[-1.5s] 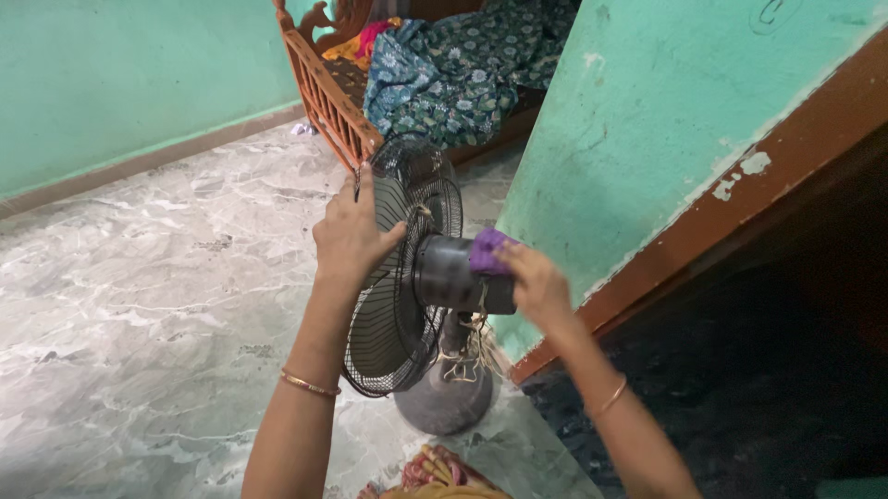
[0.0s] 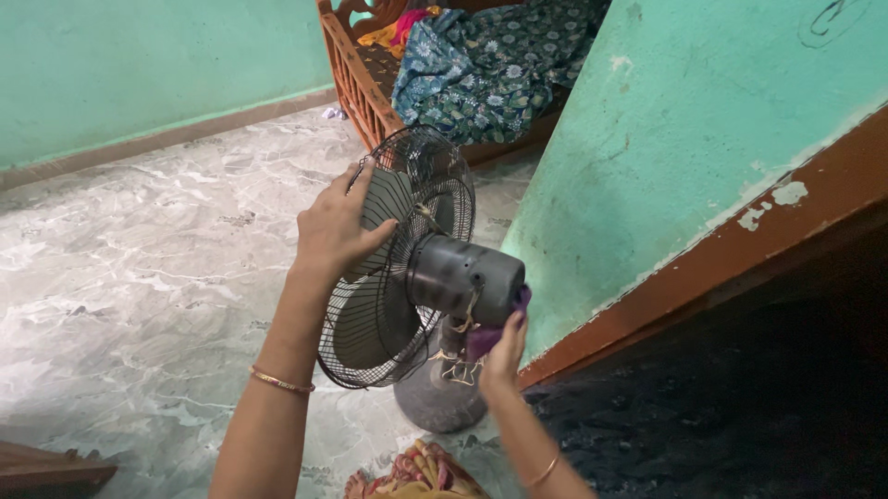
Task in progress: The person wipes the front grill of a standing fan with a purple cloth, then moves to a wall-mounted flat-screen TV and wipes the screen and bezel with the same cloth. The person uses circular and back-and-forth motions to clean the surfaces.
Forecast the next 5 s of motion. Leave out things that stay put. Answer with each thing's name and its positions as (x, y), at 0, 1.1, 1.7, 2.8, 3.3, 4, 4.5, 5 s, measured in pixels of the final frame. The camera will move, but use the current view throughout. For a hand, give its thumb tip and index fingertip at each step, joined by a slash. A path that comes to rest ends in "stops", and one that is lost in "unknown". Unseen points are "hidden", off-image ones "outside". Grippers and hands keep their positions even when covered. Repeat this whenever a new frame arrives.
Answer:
purple cloth: (494, 330) (488, 300) (510, 318) (343, 238) (319, 242) (379, 167) (384, 159) (415, 138)
black standing fan: (419, 266) (406, 264) (399, 268) (387, 281) (374, 278) (373, 274) (391, 277) (400, 268)
left hand: (393, 227)/(366, 159) (392, 223)/(361, 157) (389, 226)/(359, 161) (333, 211)/(343, 180) (322, 213)/(337, 181) (328, 207)/(336, 172) (362, 178)/(348, 164) (393, 189)/(353, 152)
right hand: (521, 314)/(518, 300) (472, 326)/(480, 298) (535, 289)/(506, 273) (345, 232)/(363, 200) (313, 260)/(323, 225) (385, 149)/(398, 131) (409, 170)/(389, 148) (426, 166)/(393, 150)

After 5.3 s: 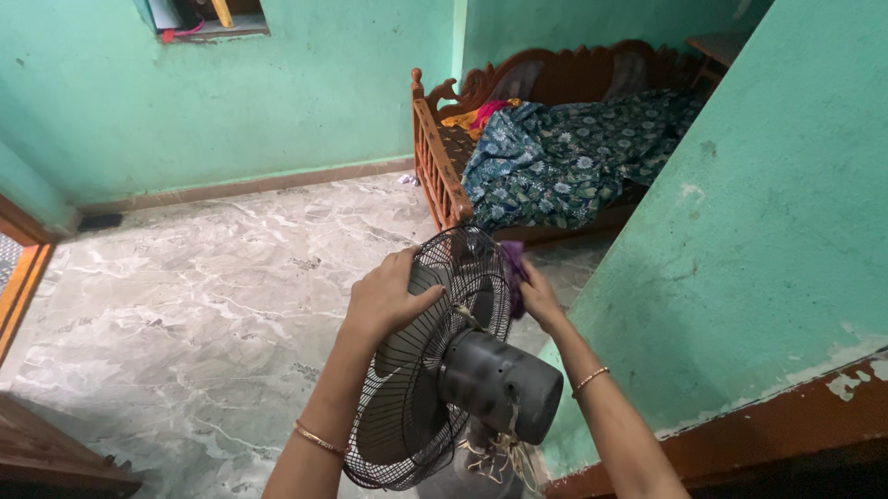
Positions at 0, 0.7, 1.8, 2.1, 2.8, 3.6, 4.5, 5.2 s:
purple cloth: (513, 274) (517, 306) (453, 279) (445, 258) (439, 290) (412, 322) (403, 357) (406, 361)
black standing fan: (444, 363) (443, 360) (426, 369) (418, 372) (421, 375) (401, 376) (390, 373) (392, 374)
left hand: (441, 290)/(410, 248) (440, 291)/(410, 248) (414, 251)/(395, 232) (407, 249)/(397, 224) (394, 245)/(417, 255) (375, 371)/(368, 302) (349, 352)/(357, 301) (352, 358)/(358, 306)
right hand: (516, 274)/(513, 257) (520, 299)/(516, 288) (442, 322)/(417, 290) (459, 278)/(436, 244) (441, 330)/(412, 291) (411, 360)/(385, 334) (405, 397)/(388, 363) (397, 361)/(413, 344)

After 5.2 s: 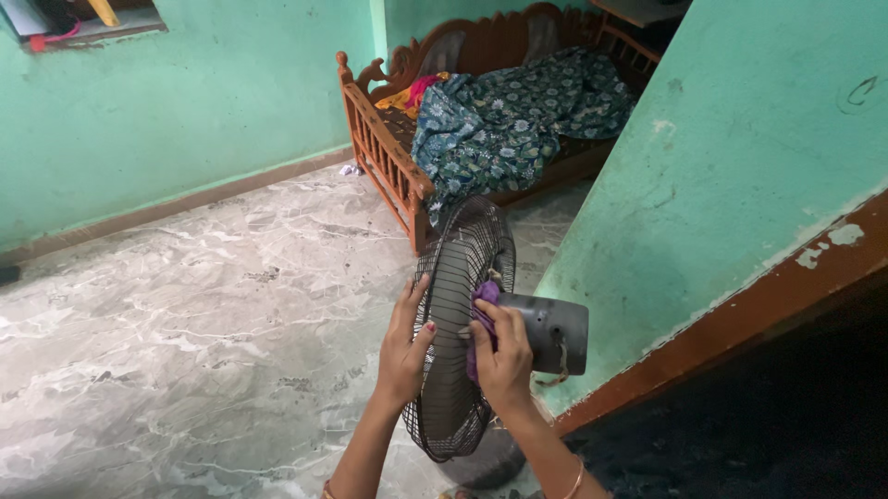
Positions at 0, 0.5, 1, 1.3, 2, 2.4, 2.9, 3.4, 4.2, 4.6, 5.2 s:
purple cloth: (483, 316) (484, 318) (483, 332) (496, 308) (496, 314) (475, 370) (482, 380) (486, 386) (446, 417) (489, 417) (468, 435)
right hand: (477, 317)/(483, 300) (476, 315)/(483, 312) (479, 320)/(483, 305) (493, 270)/(494, 260) (489, 276)/(493, 269) (464, 358)/(467, 349) (468, 382)/(474, 371) (480, 381)/(485, 373) (409, 428)/(415, 415) (484, 392)/(486, 384) (470, 418)/(477, 409)

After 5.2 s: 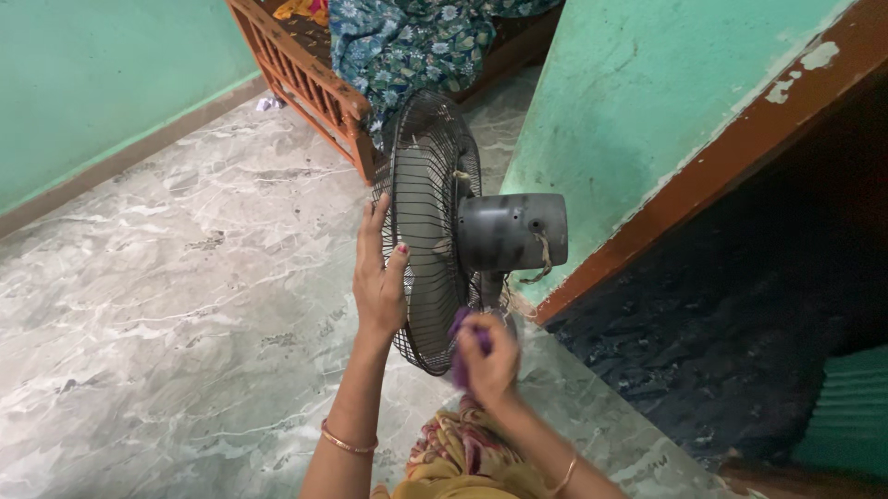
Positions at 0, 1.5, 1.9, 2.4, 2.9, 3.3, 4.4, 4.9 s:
purple cloth: (466, 347) (484, 326) (483, 326) (477, 354) (398, 330) (349, 281) (419, 261) (365, 253)
black standing fan: (452, 233) (483, 252) (466, 229) (428, 224) (408, 239) (361, 258) (440, 237) (442, 243)
left hand: (402, 245)/(383, 199) (408, 249)/(388, 203) (408, 251)/(388, 204) (403, 247)/(383, 202) (383, 270)/(373, 227) (314, 273)/(339, 257) (418, 259)/(440, 261) (369, 285)/(372, 262)
right hand: (465, 330)/(470, 320) (489, 315)/(493, 301) (487, 312)/(493, 296) (486, 338)/(491, 326) (392, 343)/(399, 320) (348, 261)/(350, 231) (421, 206)/(430, 187) (425, 239)/(440, 199)

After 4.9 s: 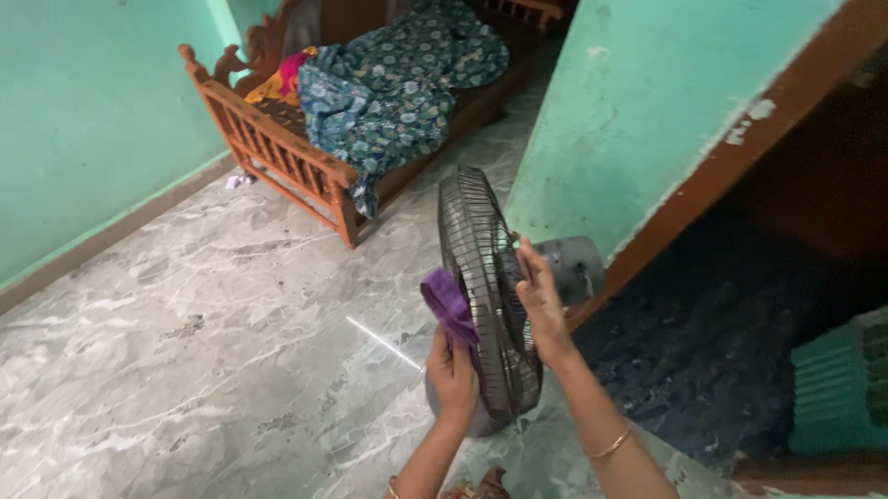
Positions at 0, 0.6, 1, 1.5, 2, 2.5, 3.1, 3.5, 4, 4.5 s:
purple cloth: (448, 305) (645, 389) (848, 456) outside outside outside outside hidden hidden hidden
left hand: (458, 334)/(456, 313) (618, 373)/(648, 363) (860, 428)/(876, 436) outside outside outside unknown
right hand: (522, 283)/(521, 248) (677, 398)/(670, 363) outside/(870, 448) outside outside outside outside unknown

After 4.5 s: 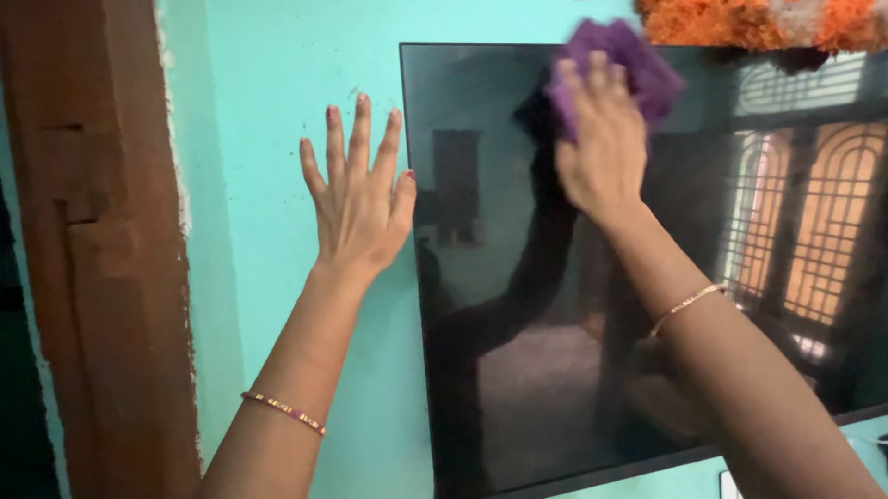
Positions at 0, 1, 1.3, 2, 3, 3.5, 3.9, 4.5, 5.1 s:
purple cloth: (613, 80) (466, 58) (442, 67) (450, 85) (506, 111) (470, 144) (493, 121) (578, 112) (668, 98)
left hand: (405, 179)/(393, 113) (398, 185)/(398, 128) (395, 191)/(398, 132) (392, 193)/(399, 132) (405, 191)/(403, 132) (411, 192)/(400, 133) (410, 195)/(402, 136) (421, 191)/(403, 138) (441, 175)/(406, 138)
right hand: (569, 141)/(570, 59) (446, 130)/(409, 46) (438, 146)/(397, 71) (462, 155)/(408, 88) (456, 147)/(482, 94) (421, 194)/(418, 118) (455, 164)/(446, 94) (528, 143)/(542, 74) (617, 105)/(656, 45)

